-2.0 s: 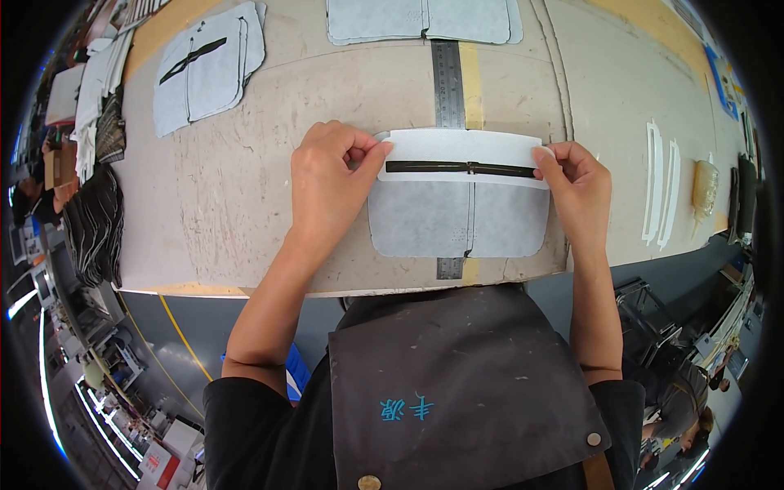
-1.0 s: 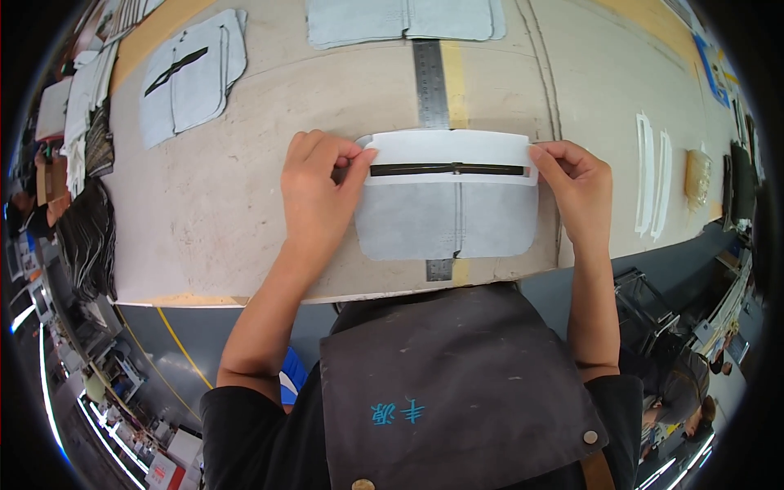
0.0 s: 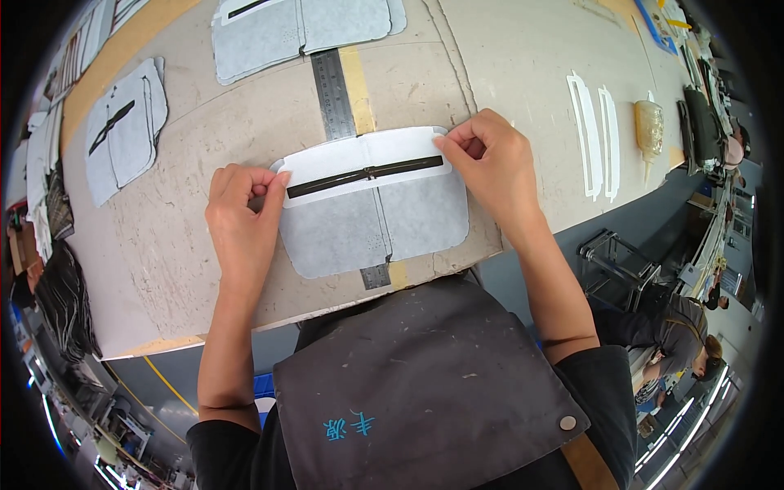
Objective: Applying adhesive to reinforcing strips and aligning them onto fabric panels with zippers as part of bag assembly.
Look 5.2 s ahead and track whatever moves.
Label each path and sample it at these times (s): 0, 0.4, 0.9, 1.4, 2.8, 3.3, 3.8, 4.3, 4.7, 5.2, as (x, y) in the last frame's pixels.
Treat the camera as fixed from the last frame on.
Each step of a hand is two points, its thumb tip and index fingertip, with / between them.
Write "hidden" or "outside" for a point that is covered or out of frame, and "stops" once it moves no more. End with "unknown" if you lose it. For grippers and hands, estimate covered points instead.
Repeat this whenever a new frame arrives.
white slotted reinforcing strip: (364, 163) (364, 163) (369, 162) (367, 161) (383, 155) (365, 163) stops
right hand: (441, 142)/(456, 151) (469, 161)/(467, 145) (474, 185)/(460, 157) (479, 179)/(463, 152) (429, 169)/(436, 160) (392, 189)/(393, 181) (396, 205)/(389, 185) (445, 214)/(426, 185) (455, 208)/(451, 159) (464, 208)/(460, 150)

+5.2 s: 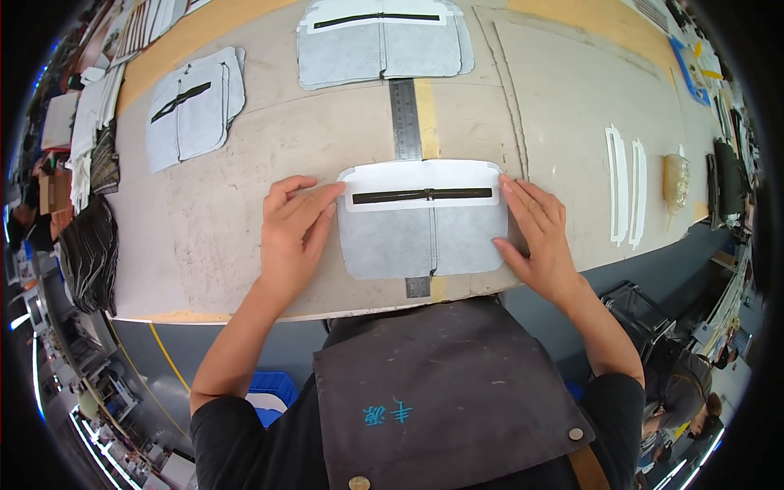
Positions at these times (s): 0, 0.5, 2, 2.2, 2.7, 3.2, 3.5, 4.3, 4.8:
white slotted reinforcing strip: (421, 184) (436, 183) (448, 178) (449, 178) (448, 178) (439, 178) (439, 178) (419, 179) (415, 179)
left hand: (325, 209)/(338, 188) (411, 192)/(416, 164) (449, 163)/(423, 164) (447, 162)/(424, 164) (442, 160)/(424, 165) (428, 164)/(420, 143) (424, 165)/(424, 132) (388, 170)/(385, 158) (390, 161)/(383, 160)
right hand: (501, 239)/(505, 185) (476, 198)/(476, 151) (482, 210)/(475, 193) (479, 210)/(472, 194) (480, 211)/(471, 192) (475, 212)/(462, 184) (474, 209)/(457, 187) (444, 219)/(415, 197) (434, 218)/(411, 197)

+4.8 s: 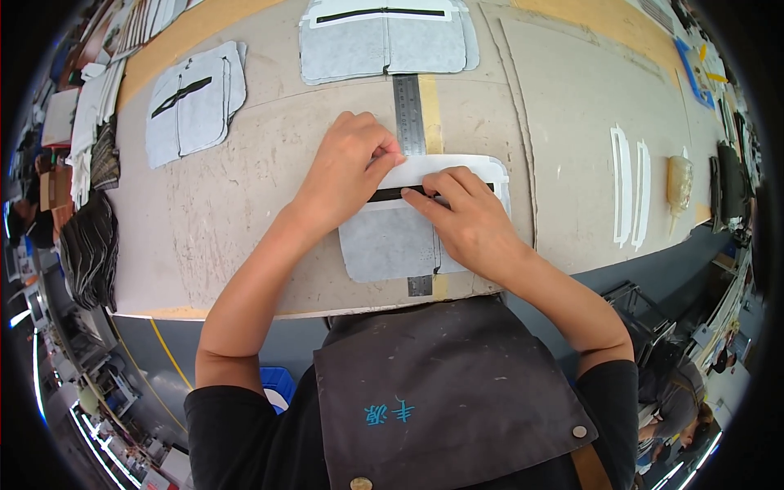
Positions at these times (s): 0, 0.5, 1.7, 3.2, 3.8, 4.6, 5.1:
left hand: (392, 158)/(385, 156) (392, 165)/(385, 157) (421, 250)/(422, 179) (416, 235)/(428, 169) (369, 192)/(374, 138) (407, 201)/(416, 192) (394, 217)/(404, 192)

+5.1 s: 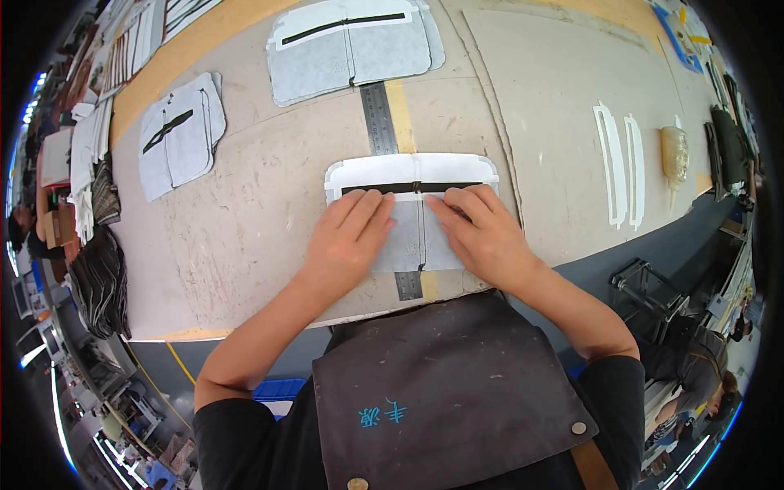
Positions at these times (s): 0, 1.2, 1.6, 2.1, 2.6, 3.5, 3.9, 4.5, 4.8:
grey fabric panel with zipper slot: (413, 218) (397, 215) (398, 214) (408, 211) (404, 206) (348, 73) (345, 51) stops
white slotted reinforcing strip: (412, 176) (395, 180) (395, 180) (407, 177) (385, 122) (346, 39) (337, 22) stops
grey fabric panel with zipper slot: (174, 142) (174, 142) (174, 142) (174, 142) (174, 142) (174, 142) (181, 141) (393, 202) (433, 205)
left hand: (383, 223)/(388, 198) (319, 166)/(327, 168) (318, 168)/(325, 168) (320, 176)/(331, 174) (312, 209)/(307, 201) (223, 114)/(209, 105) (220, 161)/(209, 157) (426, 236)/(425, 212) (351, 182)/(337, 165)
right hand: (455, 227)/(432, 200) (479, 179)/(471, 164) (478, 183)/(472, 163) (490, 170)/(488, 153) (511, 194)/(511, 182) (439, 20)/(433, 15) (431, 50)/(418, 40) (453, 157)/(440, 155) (494, 176)/(491, 149)

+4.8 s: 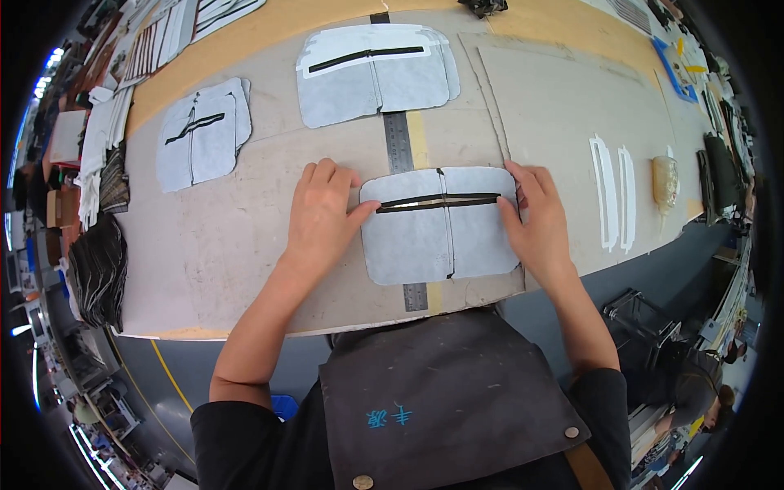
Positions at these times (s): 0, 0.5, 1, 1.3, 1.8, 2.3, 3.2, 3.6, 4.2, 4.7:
grey fabric panel with zipper slot: (440, 225) (425, 235) stops
left hand: (364, 199)/(354, 181) (359, 195)/(351, 187) (358, 211)/(360, 194) (359, 213)/(362, 202) (391, 241)/(395, 196) (396, 268)/(384, 204) (447, 277)/(435, 194) (437, 278)/(431, 200) (421, 283)/(421, 204) (405, 248)/(407, 177)

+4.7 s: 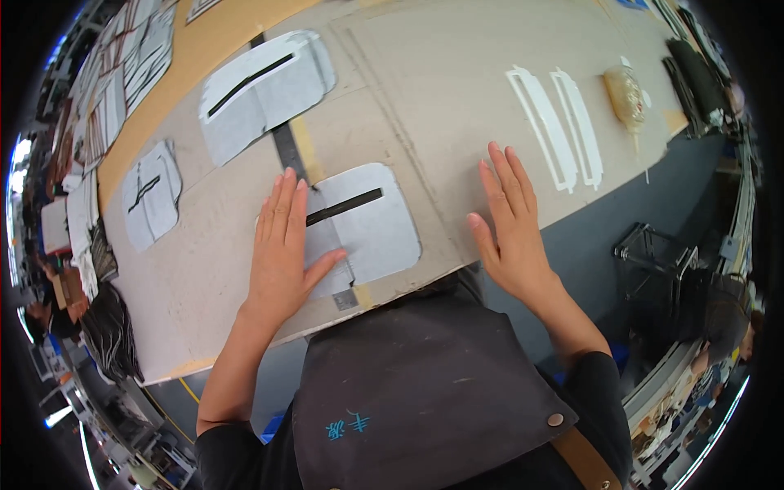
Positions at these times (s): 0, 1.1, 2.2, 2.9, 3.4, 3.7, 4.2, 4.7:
white slotted reinforcing strip: (543, 127) (531, 108) (340, 202) (337, 206) (339, 206) (340, 205) (333, 209) (332, 208)
left hand: (336, 250)/(308, 185) (536, 156)/(532, 150) (271, 222)/(269, 227) (275, 227)/(270, 230) (278, 229)/(272, 237) (282, 229)/(272, 235) (274, 231)/(266, 236) (272, 231)/(264, 237)
right hand: (468, 218)/(480, 165) (581, 180)/(577, 158) (403, 171)/(407, 174) (397, 173)/(406, 176) (398, 171)/(407, 172) (401, 172)/(411, 172) stops

